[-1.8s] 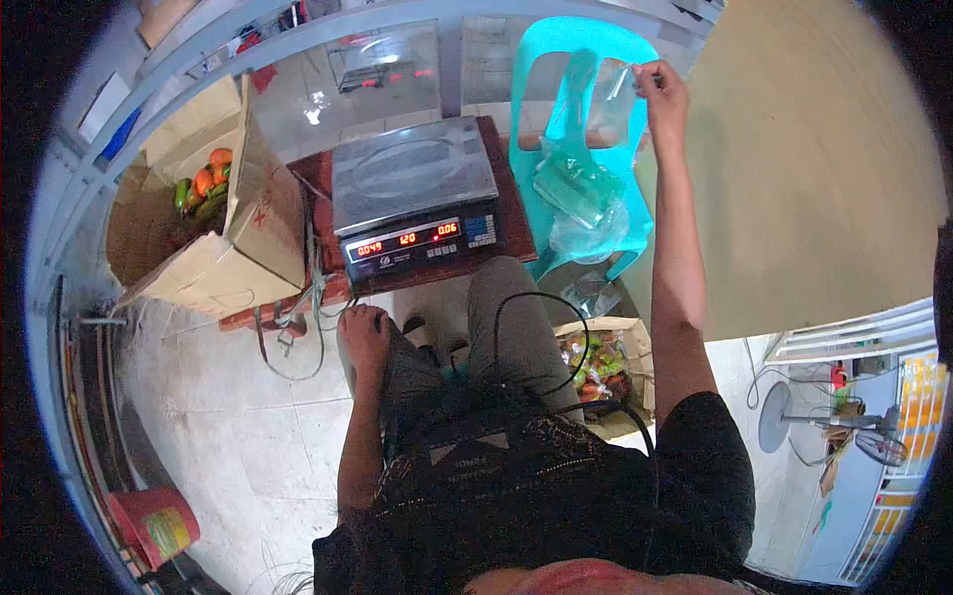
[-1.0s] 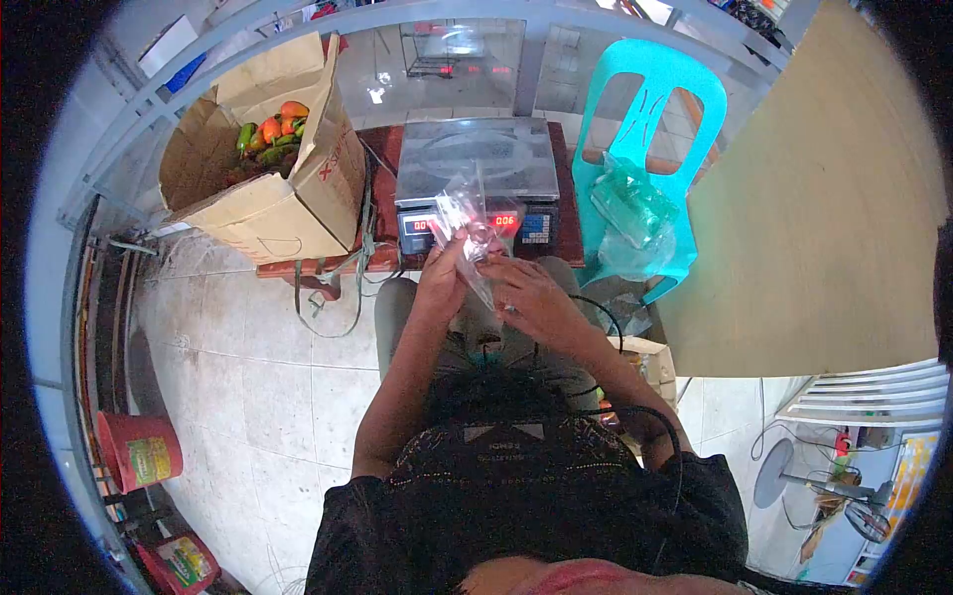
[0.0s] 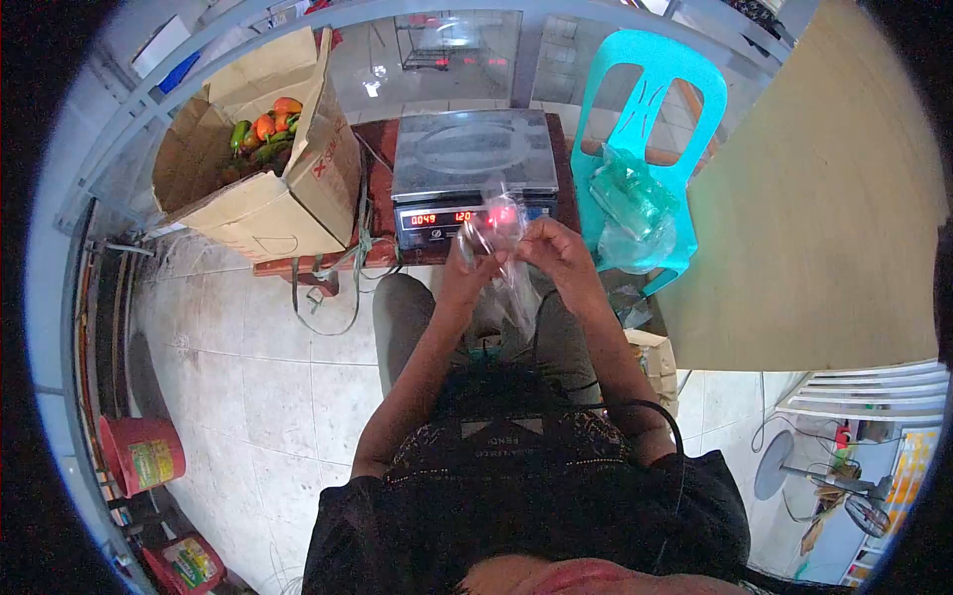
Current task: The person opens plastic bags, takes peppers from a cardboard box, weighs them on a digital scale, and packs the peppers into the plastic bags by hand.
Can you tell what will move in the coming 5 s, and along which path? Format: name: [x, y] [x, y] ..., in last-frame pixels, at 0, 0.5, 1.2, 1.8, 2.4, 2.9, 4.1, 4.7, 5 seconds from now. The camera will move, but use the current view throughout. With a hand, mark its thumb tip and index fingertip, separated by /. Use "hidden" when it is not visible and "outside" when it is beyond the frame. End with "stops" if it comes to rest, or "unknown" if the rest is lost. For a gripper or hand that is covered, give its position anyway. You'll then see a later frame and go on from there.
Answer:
clear plastic bag: [502, 250] [486, 221] [457, 253] [456, 245] [461, 249] [475, 265] stops
left hand: [500, 249]/[490, 225] [406, 206]/[409, 203] [427, 221]/[436, 225] [402, 184]/[405, 218] [413, 188]/[417, 217] [450, 205]/[445, 221] [428, 211]/[431, 220] [434, 217]/[435, 219] [452, 211]/[454, 198]
right hand: [527, 244]/[529, 245] [591, 256]/[596, 253] [464, 203]/[472, 199] [477, 192]/[488, 208] [478, 207]/[484, 211] [461, 226]/[471, 227] [456, 205]/[453, 210] [453, 199]/[467, 211] [458, 207]/[464, 196]

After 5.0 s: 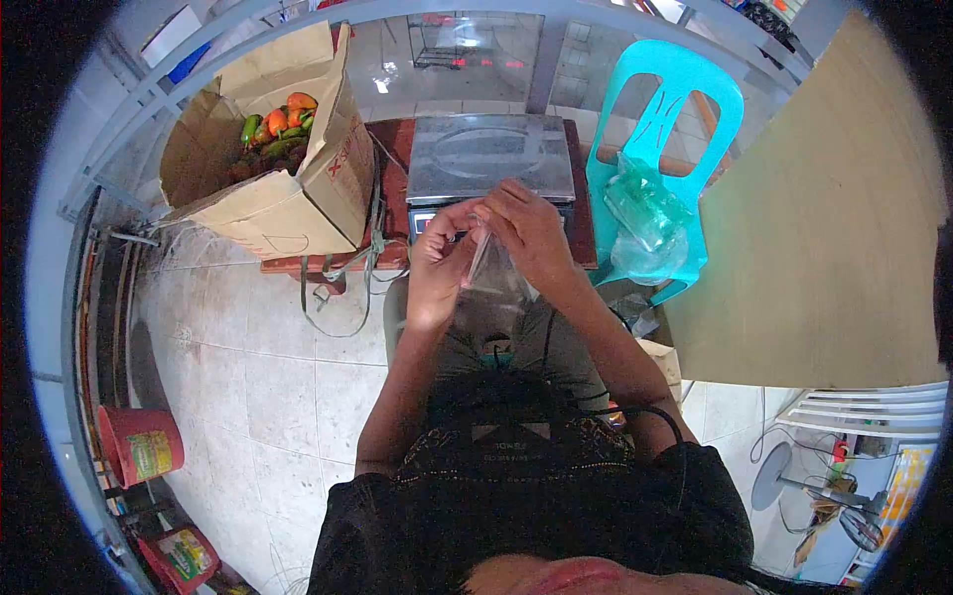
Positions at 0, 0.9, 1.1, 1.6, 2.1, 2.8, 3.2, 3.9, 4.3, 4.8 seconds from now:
clear plastic bag: [491, 280] [498, 271] [493, 259] [502, 252] [494, 256] [482, 278] [498, 271] [499, 271] [490, 256] [484, 274]
left hand: [479, 223]/[480, 209] [469, 214]/[480, 209] [462, 236]/[486, 219] [483, 235]/[495, 229] [475, 223]/[481, 232] [451, 227]/[472, 218] [461, 235]/[477, 227] [452, 232]/[464, 230] [436, 220]/[447, 223] [431, 245]/[449, 259]
right hand: [483, 219]/[489, 207] [498, 209]/[500, 223] [507, 191]/[504, 213] [532, 180]/[528, 201] [535, 217]/[531, 225] [536, 205]/[523, 220] [519, 238]/[511, 248] [519, 266]/[511, 270] [542, 228]/[534, 248] [518, 246]/[511, 251]

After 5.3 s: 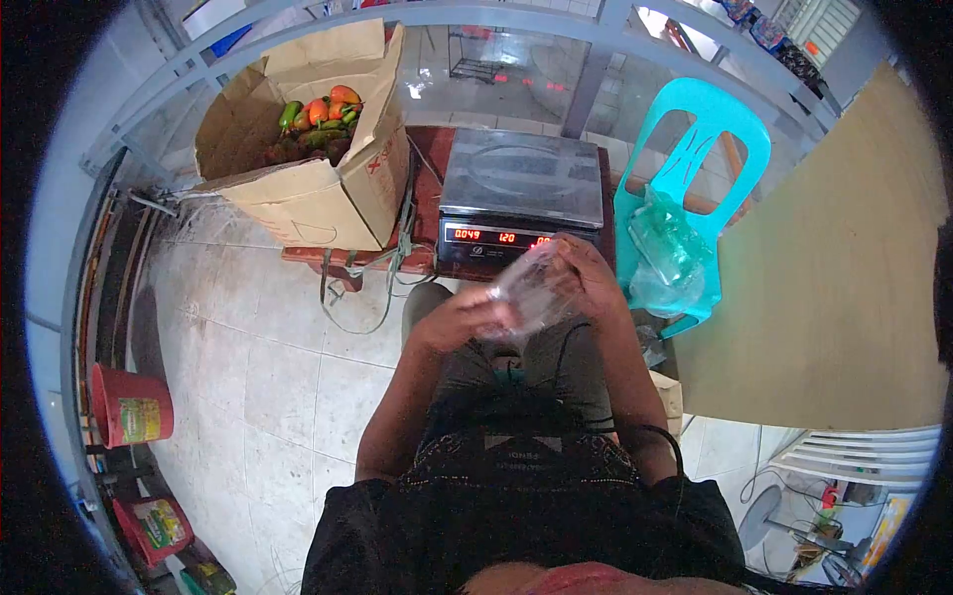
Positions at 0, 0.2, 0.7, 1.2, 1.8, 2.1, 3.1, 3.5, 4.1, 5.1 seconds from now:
clear plastic bag: [532, 292] [531, 290] [482, 297] [497, 295] [488, 286] [487, 286] [504, 289] [508, 289] [503, 286] [496, 279]
yellow-green pepper: hidden hidden hidden hidden hidden hidden [387, 50] [526, 165] [527, 174] [527, 174]
stubby green pepper: hidden hidden hidden hidden hidden hidden [405, 39] [541, 149] hidden hidden
left hand: [506, 309]/[512, 318] [483, 280]/[492, 304] [473, 300]/[474, 304] [501, 318]/[498, 309] [497, 295]/[497, 286] [494, 292]/[494, 281] [501, 299]/[500, 292] [505, 305]/[501, 297] [503, 308]/[500, 299] [495, 294]/[494, 287]
right hand: [560, 239]/[558, 251] [566, 249]/[564, 263] [519, 251]/[516, 243] [335, 114]/[336, 112] [296, 145]/[288, 138] [331, 157]/[335, 154] [382, 64]/[384, 38] [519, 171]/[524, 152] [541, 168]/[535, 148] [280, 89]/[285, 82]

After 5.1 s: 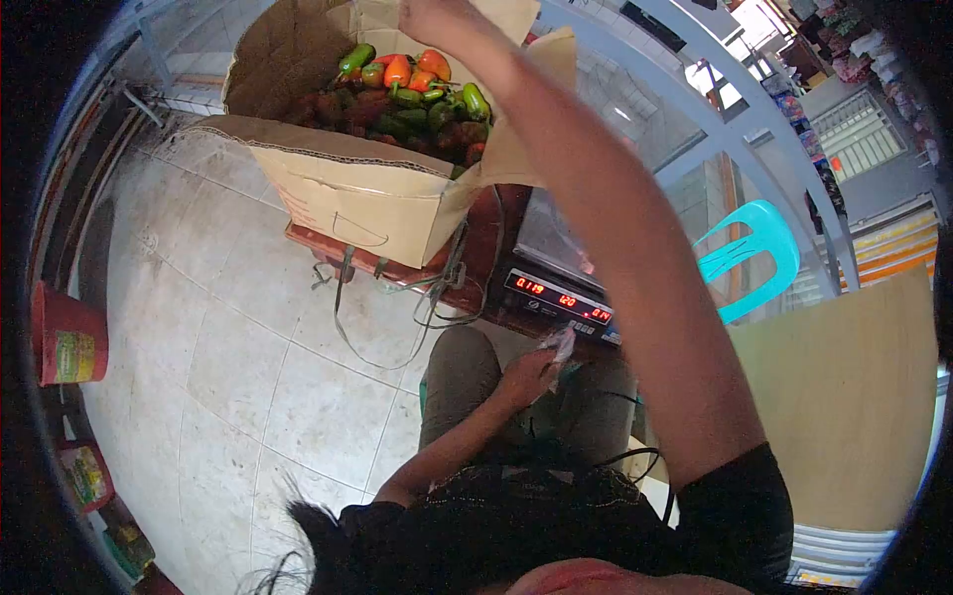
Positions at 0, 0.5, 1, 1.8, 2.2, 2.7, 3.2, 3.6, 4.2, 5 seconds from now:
clear plastic bag: [558, 348] [555, 343] [549, 341] [554, 341] [552, 345] [561, 364] [549, 374] stops
orange-red pepper: [398, 71] [398, 71] [398, 71] [390, 77] [408, 88] [625, 158] [590, 236] stops
bright green pepper: [475, 101] [471, 103] [461, 101] [450, 101] [444, 101] [658, 206] [640, 211] [627, 214] [612, 218] [618, 222]
left hand: [556, 365]/[552, 354] [552, 365]/[551, 354] [548, 358]/[547, 350] [548, 356]/[545, 352] [549, 353]/[546, 347] [557, 386]/[552, 378] [539, 404]/[541, 396] [540, 399]/[540, 395] stops
right hand: [403, 25]/[408, 18] [450, 99]/[454, 87] [459, 115]/[460, 98] [390, 90]/[388, 67] [405, 102]/[402, 79] [617, 172]/[614, 143] [589, 247]/[587, 222] [610, 209]/[617, 197] [609, 217]/[615, 199] [628, 228]/[629, 215]

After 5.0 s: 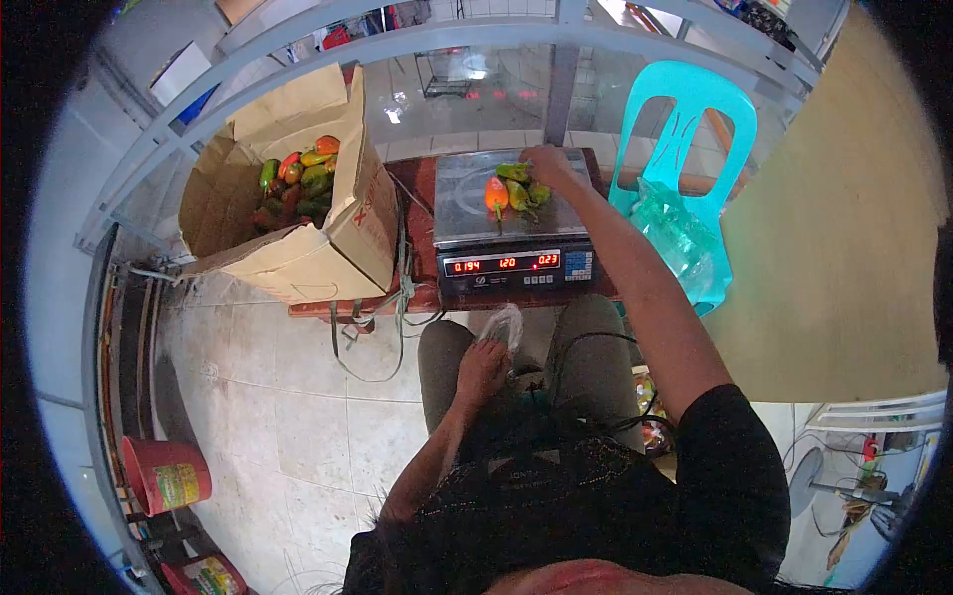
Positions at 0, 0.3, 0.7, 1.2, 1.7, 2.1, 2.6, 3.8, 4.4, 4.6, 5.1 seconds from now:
bright green pepper: [514, 173] [509, 172] [493, 118] [313, 140] hidden hidden hidden hidden hidden hidden hidden
left hand: [508, 358]/[502, 355] [510, 363]/[508, 355] [518, 352]/[514, 347] [515, 345]/[511, 340] [509, 341]/[508, 334] stops
right hand: [526, 172]/[523, 160] [518, 174]/[514, 159] [497, 116]/[501, 113] [317, 127]/[298, 126] [301, 187]/[305, 183] [308, 191]/[314, 186] [269, 186]/[261, 182] unknown

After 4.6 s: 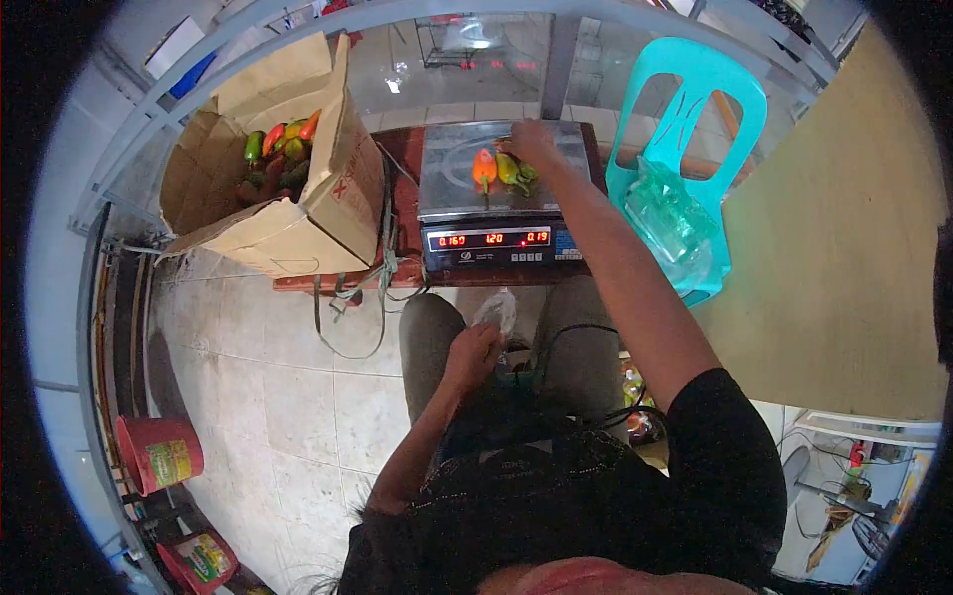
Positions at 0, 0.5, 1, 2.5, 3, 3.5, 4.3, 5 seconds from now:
clear plastic bag: [496, 312] [502, 316] [500, 327] [506, 315] [503, 314] [498, 308] [473, 300] [477, 321]
orange-red pepper: [484, 168] [484, 168] [484, 168] [473, 168] [469, 176] [491, 250] [493, 282] [476, 313]
yellow-green pepper: [506, 168] [506, 168] [506, 168] hidden hidden [505, 276] [510, 313] hidden
left hand: [499, 341]/[495, 336] [502, 346]/[500, 338] [495, 353]/[498, 339] [483, 332]/[486, 321] [479, 329]/[484, 315] [479, 324]/[480, 302] [495, 333]/[488, 317] [456, 314]/[453, 308]
right hand: [499, 148]/[518, 137] [530, 147]/[535, 133] [508, 328]/[508, 319] [465, 179]/[476, 156] [466, 184]/[463, 164] [504, 266]/[487, 234] [519, 283]/[497, 272] [479, 322]/[482, 310]

